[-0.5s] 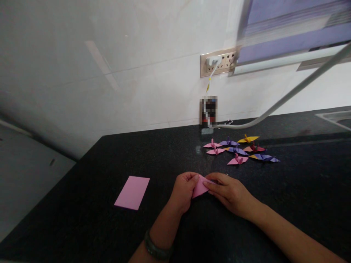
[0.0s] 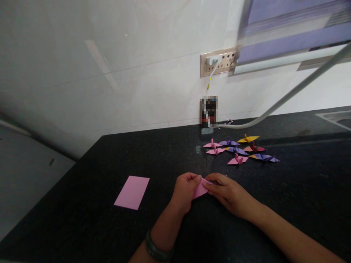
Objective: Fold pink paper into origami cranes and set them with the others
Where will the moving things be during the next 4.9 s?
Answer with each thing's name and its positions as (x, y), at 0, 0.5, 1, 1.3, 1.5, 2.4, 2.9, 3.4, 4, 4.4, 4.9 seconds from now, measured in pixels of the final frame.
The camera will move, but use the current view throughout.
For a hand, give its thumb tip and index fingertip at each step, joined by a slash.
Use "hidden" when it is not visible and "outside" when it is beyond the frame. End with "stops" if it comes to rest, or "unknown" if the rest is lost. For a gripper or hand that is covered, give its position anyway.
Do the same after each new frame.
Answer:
folded pink origami paper: (200, 188) (200, 188) (206, 189) (206, 192) (207, 193) (208, 195) (208, 193) (207, 191) (210, 197) (210, 196) (205, 186)
left hand: (202, 177)/(202, 180) (201, 177)/(203, 181) (205, 179)/(208, 182) (206, 180)/(209, 183) (207, 180)/(209, 185) (209, 183)/(210, 187) (207, 182)/(209, 185) (206, 179)/(208, 182) (208, 185)/(211, 189) (209, 185)/(210, 188) (200, 176)/(201, 181)
right hand: (212, 191)/(200, 184) (212, 194)/(201, 187) (208, 184)/(207, 187) (209, 185)/(209, 190) (209, 185)/(209, 191) (212, 187)/(212, 193) (215, 187)/(216, 194) (214, 185)/(214, 187) (213, 189)/(218, 197) (213, 188)/(215, 195) (221, 184)/(222, 191)

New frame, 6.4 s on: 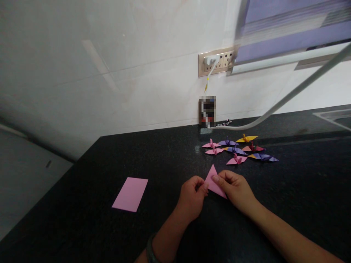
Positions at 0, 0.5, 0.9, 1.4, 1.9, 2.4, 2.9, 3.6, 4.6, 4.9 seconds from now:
folded pink origami paper: (214, 183) (212, 180) (215, 181) (203, 173) (215, 183) (213, 184) (213, 184) (212, 183) stops
left hand: (206, 184)/(207, 188) (206, 183)/(207, 188) (209, 186)/(209, 191) (197, 175)/(198, 180) (208, 181)/(209, 188) (205, 179)/(207, 188) stops
right hand: (215, 178)/(220, 186) (209, 190)/(209, 191) (211, 191)/(214, 196) (219, 185)/(220, 189) (219, 181)/(213, 183) (217, 183)/(212, 186) (217, 181)/(216, 188) (218, 180)/(213, 183) (216, 184)/(211, 186) (216, 184)/(211, 185)

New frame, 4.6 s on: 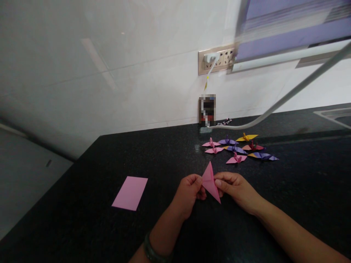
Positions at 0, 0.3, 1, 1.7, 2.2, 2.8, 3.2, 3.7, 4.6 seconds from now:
folded pink origami paper: (210, 182) (210, 181) (211, 183) (221, 189) (218, 193) (217, 191) (220, 193) (209, 178) (214, 183)
left hand: (202, 177)/(205, 186) (203, 177)/(205, 186) (204, 178)/(206, 187) (210, 185)/(210, 189) (210, 182)/(213, 193) (208, 181)/(208, 190) (214, 187)/(213, 194) (205, 177)/(207, 185) (219, 194)/(219, 203)
right hand: (215, 183)/(211, 185) (215, 183)/(210, 185) (216, 183)/(211, 185) (213, 192)/(213, 187) (217, 191)/(212, 191) (214, 188)/(213, 188) (213, 190)/(213, 187) (216, 179)/(214, 182) (214, 182)/(212, 186)

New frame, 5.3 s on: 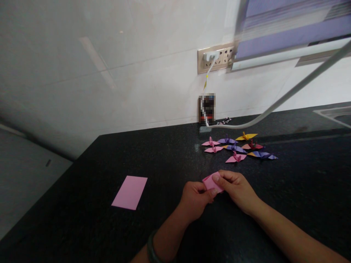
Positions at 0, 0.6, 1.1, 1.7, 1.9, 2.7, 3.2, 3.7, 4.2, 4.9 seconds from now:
folded pink origami paper: (213, 183) (213, 184) (213, 187) (210, 178) (210, 178) (206, 177) (208, 174) (206, 181) (209, 176) (210, 176)
left hand: (216, 191)/(215, 202) (212, 186)/(210, 196) (205, 179)/(208, 194) (208, 180)/(208, 181) (208, 181)/(207, 182) (205, 179)/(204, 181) (206, 179)/(205, 179) (211, 184)/(209, 187) (202, 176)/(203, 177) (202, 176)/(207, 191)
right hand: (215, 177)/(212, 184) (215, 179)/(213, 187) (215, 181)/(216, 190) (209, 187)/(208, 187) (209, 187)/(208, 188) (217, 177)/(218, 183) (209, 186)/(211, 191) (210, 193)/(215, 198) (212, 189)/(216, 194) (211, 188)/(216, 194)

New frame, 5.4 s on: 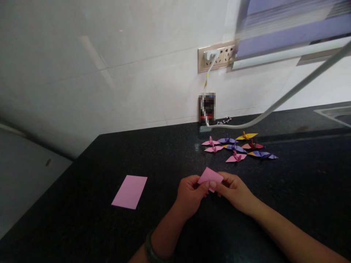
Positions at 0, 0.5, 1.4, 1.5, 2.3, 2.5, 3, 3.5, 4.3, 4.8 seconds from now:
folded pink origami paper: (210, 178) (209, 181) (207, 189) (207, 187) (204, 181) (204, 181) (202, 180) (201, 178) (202, 180) (208, 185)
left hand: (209, 182)/(209, 189) (210, 184)/(209, 192) (204, 179)/(206, 182) (204, 178)/(206, 180) (199, 174)/(203, 175) (200, 175)/(203, 175) (198, 174)/(201, 173) (196, 173)/(200, 172) (200, 174)/(203, 174) (205, 177)/(209, 176)
right hand: (211, 185)/(210, 188) (218, 175)/(218, 184) (212, 182)/(214, 187) (213, 180)/(214, 186) (215, 179)/(213, 179) (214, 180)/(214, 179) (213, 182)/(208, 172) (213, 186)/(205, 170) (214, 184)/(209, 176) (214, 180)/(211, 179)

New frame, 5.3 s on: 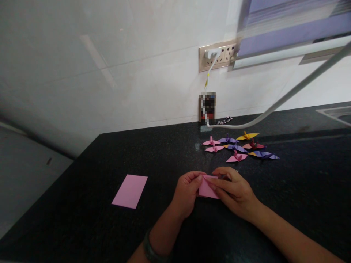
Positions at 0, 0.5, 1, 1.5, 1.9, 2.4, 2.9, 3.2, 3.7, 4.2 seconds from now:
left hand: (203, 177)/(207, 175) (204, 179)/(208, 177) (204, 176)/(207, 180) (204, 177)/(206, 180) (204, 178)/(204, 178) (205, 178)/(205, 177) (204, 177)/(204, 177) (204, 177)/(205, 178) (207, 180)/(206, 177) (210, 183)/(209, 186)
right hand: (217, 187)/(206, 179) (218, 191)/(207, 185) (218, 192)/(207, 187) (217, 191)/(209, 189) (214, 179)/(212, 180) (208, 185)/(215, 193) (210, 185)/(215, 194) (208, 186)/(214, 193) stops

